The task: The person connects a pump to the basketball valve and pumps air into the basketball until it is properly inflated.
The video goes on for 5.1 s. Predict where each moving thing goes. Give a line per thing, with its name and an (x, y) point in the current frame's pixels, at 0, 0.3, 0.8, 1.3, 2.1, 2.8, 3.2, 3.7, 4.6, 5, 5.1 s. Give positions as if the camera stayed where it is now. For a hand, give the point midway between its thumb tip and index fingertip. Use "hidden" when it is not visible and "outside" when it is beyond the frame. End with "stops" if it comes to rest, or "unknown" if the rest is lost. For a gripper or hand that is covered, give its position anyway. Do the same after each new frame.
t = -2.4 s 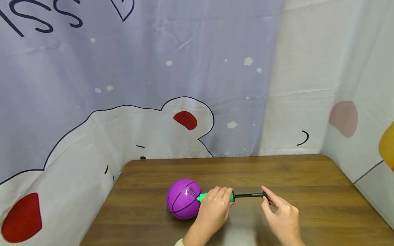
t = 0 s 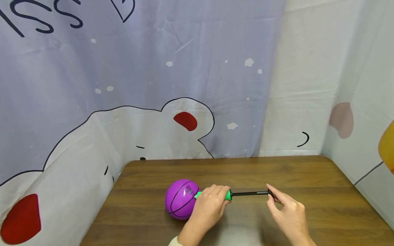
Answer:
green hand pump with black plunger: (221, 195) (223, 198) (226, 200) (221, 196) (227, 199) (220, 195) (226, 201) (223, 197) (227, 201) (223, 198) (223, 197)
left hand: (227, 193) (230, 194) (234, 199) (227, 193) (232, 196) (224, 189) (229, 195) (227, 193) (231, 198) (226, 195) (226, 193)
right hand: (266, 189) (259, 190) (246, 196) (267, 189) (247, 195) (264, 192) (245, 198) (268, 190) (252, 196) (268, 192) (268, 192)

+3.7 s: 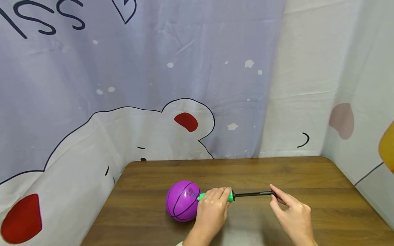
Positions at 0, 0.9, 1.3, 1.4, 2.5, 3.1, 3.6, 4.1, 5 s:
right hand: (269, 190) (252, 196) (269, 192) (268, 192) (268, 190) (255, 194) (247, 197) (269, 191) (254, 195)

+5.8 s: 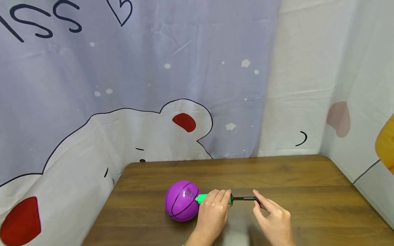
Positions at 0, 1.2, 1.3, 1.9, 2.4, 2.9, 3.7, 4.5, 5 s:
small purple basketball: (183, 201) (183, 201) (183, 201) (183, 201) (183, 201) (183, 201) (183, 201) (188, 200) (191, 199)
green hand pump with black plunger: (222, 199) (221, 197) (222, 199) (223, 200) (222, 198) (227, 202) (227, 202) (229, 200) (231, 196)
left hand: (228, 196) (226, 195) (228, 195) (229, 197) (228, 195) (234, 198) (224, 199) (200, 198) (201, 196)
right hand: (253, 195) (259, 193) (254, 194) (256, 195) (267, 192) (244, 197) (242, 199) (245, 197) (244, 193)

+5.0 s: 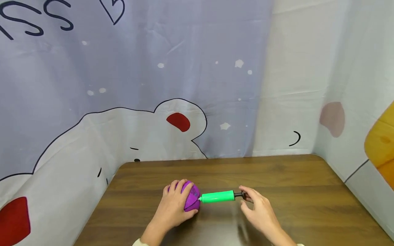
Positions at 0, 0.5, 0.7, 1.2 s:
right hand: (236, 192) (225, 194) stops

